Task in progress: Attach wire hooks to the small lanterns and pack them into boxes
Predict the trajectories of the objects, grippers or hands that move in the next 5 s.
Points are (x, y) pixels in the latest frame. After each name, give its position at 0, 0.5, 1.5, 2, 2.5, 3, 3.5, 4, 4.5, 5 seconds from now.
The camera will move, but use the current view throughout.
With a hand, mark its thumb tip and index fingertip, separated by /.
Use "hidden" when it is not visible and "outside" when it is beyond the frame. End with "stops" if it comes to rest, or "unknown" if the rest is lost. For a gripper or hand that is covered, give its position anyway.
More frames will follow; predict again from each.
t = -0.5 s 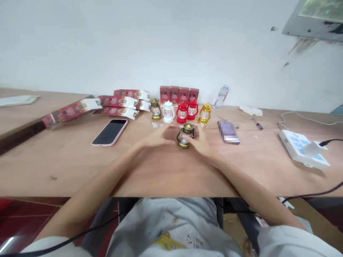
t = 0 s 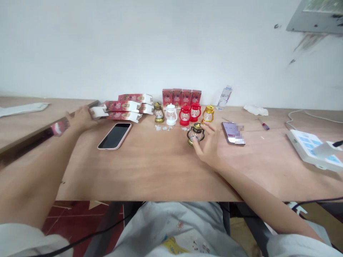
red and white cardboard box: (76, 119) (159, 116) (176, 135) (176, 134) (175, 139) (174, 142) (171, 144) (168, 146) (168, 148) (170, 149)
left hand: (108, 116)/(93, 108) (156, 126)/(153, 104) (173, 145)/(180, 140) (173, 145)/(181, 141) (176, 151)/(180, 143) (177, 153)/(179, 143) (177, 150)/(179, 136) (175, 151)/(177, 143) (177, 154)/(178, 145) (181, 155)/(179, 146)
right hand: (194, 138)/(201, 126) (183, 150)/(179, 136) (191, 141)/(186, 137) (190, 143)/(186, 130) (191, 142)/(186, 132) (189, 144)/(186, 134) (190, 140)/(186, 137) (183, 149)/(180, 137) (183, 151)/(186, 145) (180, 151)/(185, 144)

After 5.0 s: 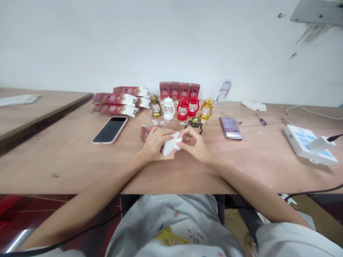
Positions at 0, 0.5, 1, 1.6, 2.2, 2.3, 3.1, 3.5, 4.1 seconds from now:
bronze mini lantern: (194, 126) (194, 126) (193, 128) (199, 116) (174, 115) (172, 114) hidden hidden hidden
red and white cardboard box: (165, 141) (169, 131) (167, 130) (174, 132) (174, 134) (174, 134) (174, 138) stops
left hand: (177, 150)/(176, 140) (174, 162)/(172, 134) (169, 135)/(158, 108) (175, 144)/(165, 115) (176, 141)/(164, 116) (175, 140)/(162, 114) (172, 146)/(176, 123) (174, 144)/(175, 124) (177, 143)/(166, 119)
right hand: (177, 145)/(182, 138) (175, 152)/(173, 137) (184, 135)/(185, 121) (201, 104)/(202, 85) (167, 122)/(170, 104) (166, 120)/(171, 104) (184, 112)/(177, 102) (174, 125)/(170, 99) (178, 132)/(166, 127)

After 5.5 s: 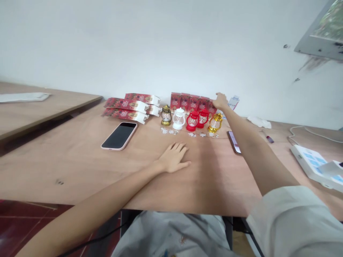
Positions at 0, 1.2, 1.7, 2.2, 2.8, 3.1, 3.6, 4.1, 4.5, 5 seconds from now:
bronze mini lantern: (166, 116) (203, 119) (201, 142) (201, 142) (199, 144) stops
left hand: (191, 163)/(188, 150) (166, 136)/(165, 127) (165, 134)/(164, 134) (164, 130)/(162, 131) (184, 132)/(182, 132) (195, 145)/(193, 145) (196, 145)/(197, 140) (193, 144)/(197, 146) (187, 137)/(191, 135) (163, 129)/(164, 127)
right hand: (212, 97)/(214, 91) (206, 122)/(206, 123) (200, 151)/(199, 141) (197, 148)/(198, 138) (191, 152)/(198, 138) (191, 152)/(197, 137) (191, 150)/(198, 136) (192, 150)/(197, 137) (194, 148)/(201, 135) (193, 149)/(198, 136)

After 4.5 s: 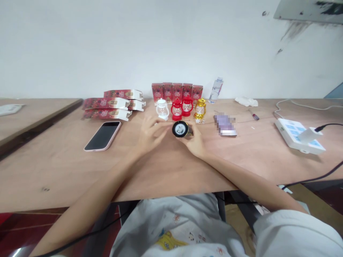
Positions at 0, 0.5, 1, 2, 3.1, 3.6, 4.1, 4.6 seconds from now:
left hand: (166, 127)/(170, 125) (148, 124)/(149, 121) (148, 122)/(147, 123) (161, 121)/(163, 120) (153, 117)/(151, 117) (172, 128)/(173, 125) (172, 132)/(177, 130) (173, 133)/(178, 132)

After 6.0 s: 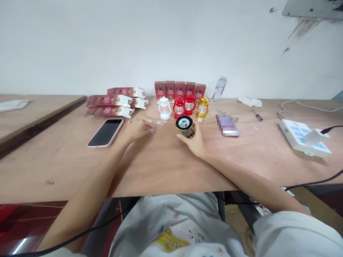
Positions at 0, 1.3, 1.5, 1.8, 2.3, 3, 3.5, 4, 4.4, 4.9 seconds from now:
bronze mini lantern: (185, 126) (178, 131) (178, 131) (178, 131) (177, 132) (177, 132) (177, 133) (178, 134) stops
small white battery cover: (152, 131) (174, 130) (174, 131) (174, 131) (173, 132) (174, 132) (174, 133) (176, 135) (177, 135) (176, 138)
left hand: (152, 132)/(151, 130) (175, 129)/(175, 125) (175, 129)/(176, 126) (175, 129)/(176, 127) (175, 129)/(176, 128) (175, 130)/(176, 128) (176, 131)/(176, 119) (178, 134)/(178, 127) (178, 133)/(176, 134) (181, 138)/(175, 131)
right hand: (177, 135)/(186, 123) (174, 141)/(179, 126) (174, 142)/(178, 126) (173, 142)/(178, 126) (173, 143)/(178, 126) (173, 143)/(177, 126) (173, 143)/(177, 126) (176, 141)/(179, 127) stops

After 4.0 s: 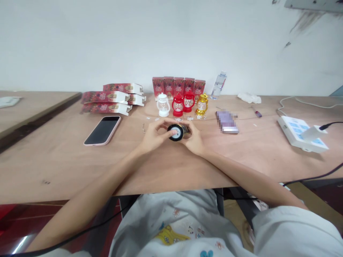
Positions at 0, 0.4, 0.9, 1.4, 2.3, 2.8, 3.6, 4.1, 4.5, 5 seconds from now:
bronze mini lantern: (177, 131) (178, 132) (178, 134) (179, 133) (180, 134) (181, 135) (183, 125) (181, 126) stops
left hand: (178, 132)/(177, 125) (177, 130)/(175, 131) (180, 135)/(174, 129) (180, 136)/(179, 128) (181, 136)/(178, 129) (181, 143)/(178, 132) (148, 121)/(147, 117) (146, 121)/(146, 124) (145, 122)/(147, 120) (149, 116)/(152, 112)
right hand: (175, 138)/(178, 124) (174, 138)/(179, 123) (175, 138)/(178, 125) (176, 139)/(178, 125) (177, 140)/(178, 126) (182, 137)/(180, 127) (175, 135)/(183, 120) stops

